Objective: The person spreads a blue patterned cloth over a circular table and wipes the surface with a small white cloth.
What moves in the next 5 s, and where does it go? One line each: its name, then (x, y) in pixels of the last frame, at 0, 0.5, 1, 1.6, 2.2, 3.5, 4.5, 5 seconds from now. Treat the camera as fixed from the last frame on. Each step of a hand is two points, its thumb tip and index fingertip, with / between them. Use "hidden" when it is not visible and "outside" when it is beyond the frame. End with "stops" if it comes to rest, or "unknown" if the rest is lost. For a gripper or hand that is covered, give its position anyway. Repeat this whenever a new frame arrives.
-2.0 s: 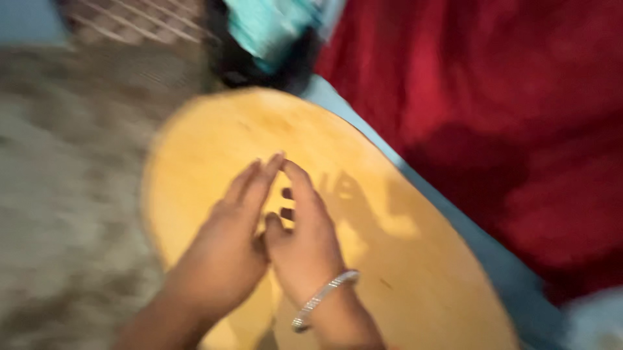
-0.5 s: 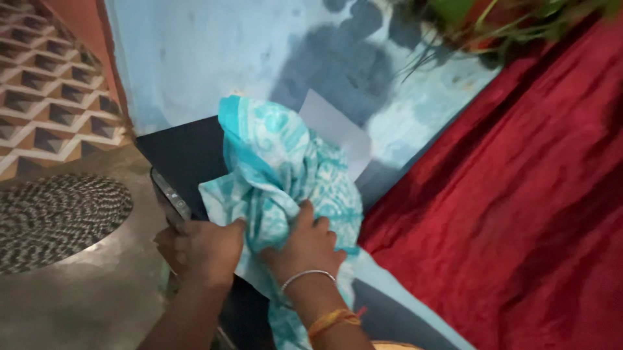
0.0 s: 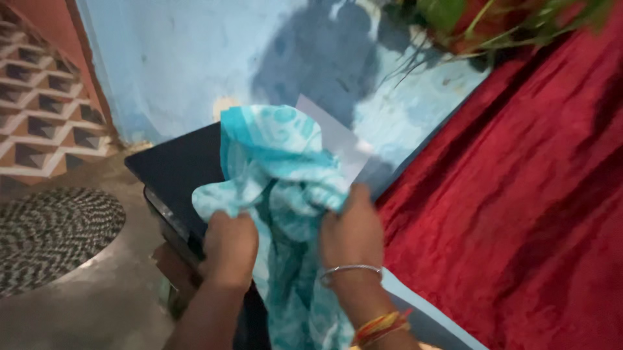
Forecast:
turquoise and white patterned cloth: (287, 204) (443, 190) (487, 253) outside outside outside outside (535, 313)
left hand: (242, 214)/(233, 220) outside outside outside outside outside unknown
right hand: (337, 208)/(346, 196) outside outside outside outside unknown

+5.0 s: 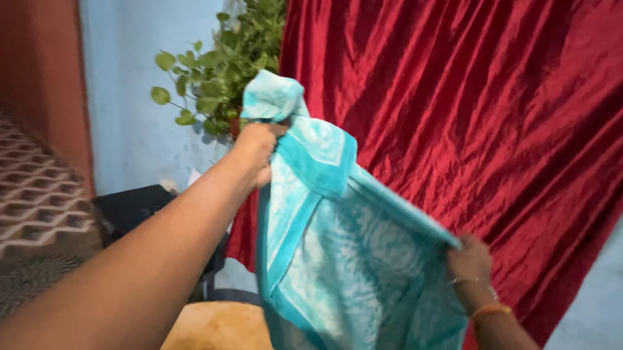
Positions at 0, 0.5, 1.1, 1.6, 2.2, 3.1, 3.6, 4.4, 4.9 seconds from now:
turquoise and white patterned cloth: (346, 253) (318, 290) (293, 338) outside (387, 344) (417, 349) (414, 331) (417, 349) outside
left hand: (291, 126)/(297, 121) (242, 219)/(249, 213) outside/(305, 330) outside outside outside/(439, 323) outside outside (406, 349)/(399, 342)
right hand: (456, 248)/(454, 244) (385, 278)/(391, 278) outside/(339, 349) outside outside outside outside outside/(452, 349) outside/(411, 342)

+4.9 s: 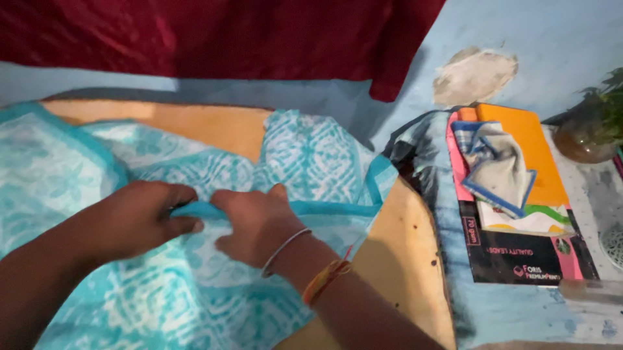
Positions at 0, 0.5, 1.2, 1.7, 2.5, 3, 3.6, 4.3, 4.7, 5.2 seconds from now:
turquoise and white patterned cloth: (180, 238) (136, 255) (146, 188) (219, 173) (144, 129) hidden hidden hidden hidden hidden
left hand: (201, 226)/(196, 211) (183, 204)/(173, 211) (203, 62)/(241, 7) (273, 173)/(254, 120) outside unknown
right hand: (223, 246)/(215, 203) (235, 220)/(235, 194) (345, 96)/(340, 61) (325, 154)/(310, 120) outside unknown

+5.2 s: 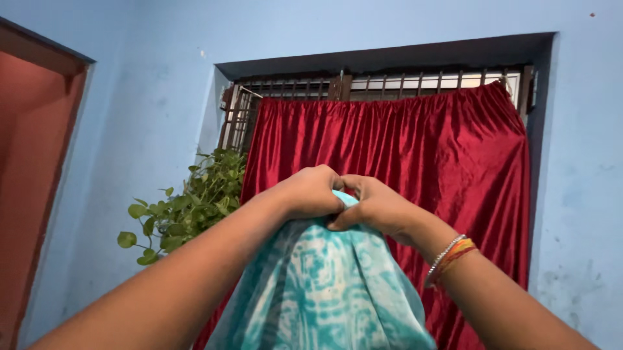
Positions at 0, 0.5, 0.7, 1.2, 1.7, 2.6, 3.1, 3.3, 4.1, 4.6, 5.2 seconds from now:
turquoise and white patterned cloth: (321, 292) (313, 290) (319, 297) (328, 330) outside outside outside outside outside outside outside
left hand: (340, 211)/(337, 199) (229, 244)/(220, 232) (232, 217)/(238, 208) (258, 240)/(260, 241) (227, 329)/(244, 317) outside/(312, 348) outside outside outside outside outside
right hand: (331, 226)/(325, 197) (374, 214)/(368, 198) (391, 238)/(375, 223) (438, 268)/(435, 259) (443, 349)/(432, 338) outside outside outside outside outside outside

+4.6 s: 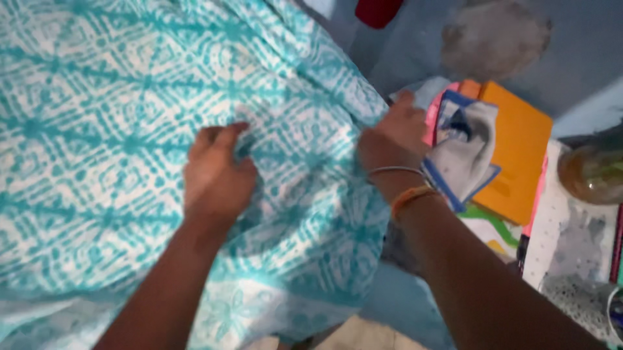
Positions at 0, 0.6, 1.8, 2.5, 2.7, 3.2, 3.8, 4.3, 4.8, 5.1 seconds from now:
turquoise and white patterned cloth: (175, 160) (121, 148) (20, 97) (24, 56) (13, 45) (105, 61) (125, 120) (199, 123) (195, 78) (204, 111)
left hand: (250, 157)/(246, 122) outside outside outside outside outside outside outside outside outside
right hand: (370, 130)/(402, 100) (125, 159)/(141, 107) outside outside outside outside (102, 14)/outside (173, 22)/outside outside outside

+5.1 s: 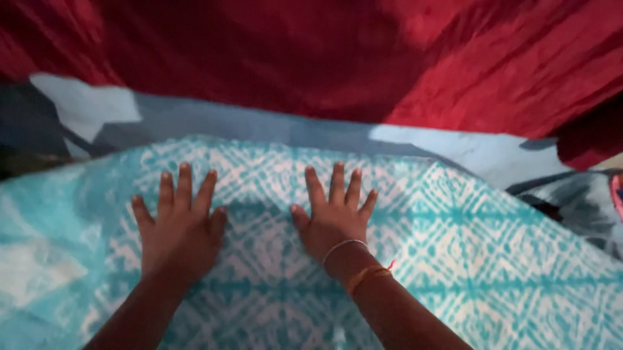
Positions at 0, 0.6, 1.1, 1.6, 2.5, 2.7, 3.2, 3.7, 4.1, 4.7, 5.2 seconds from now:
turquoise and white patterned cloth: (302, 262) (298, 294) stops
left hand: (223, 209)/(210, 170) (203, 329)/(177, 284) outside/(200, 341) outside outside outside outside outside outside (610, 340)/(583, 302) (608, 315)/(584, 279)
right hand: (293, 206)/(310, 167) (267, 326)/(283, 272) outside/(291, 327) outside outside outside outside outside outside outside outside

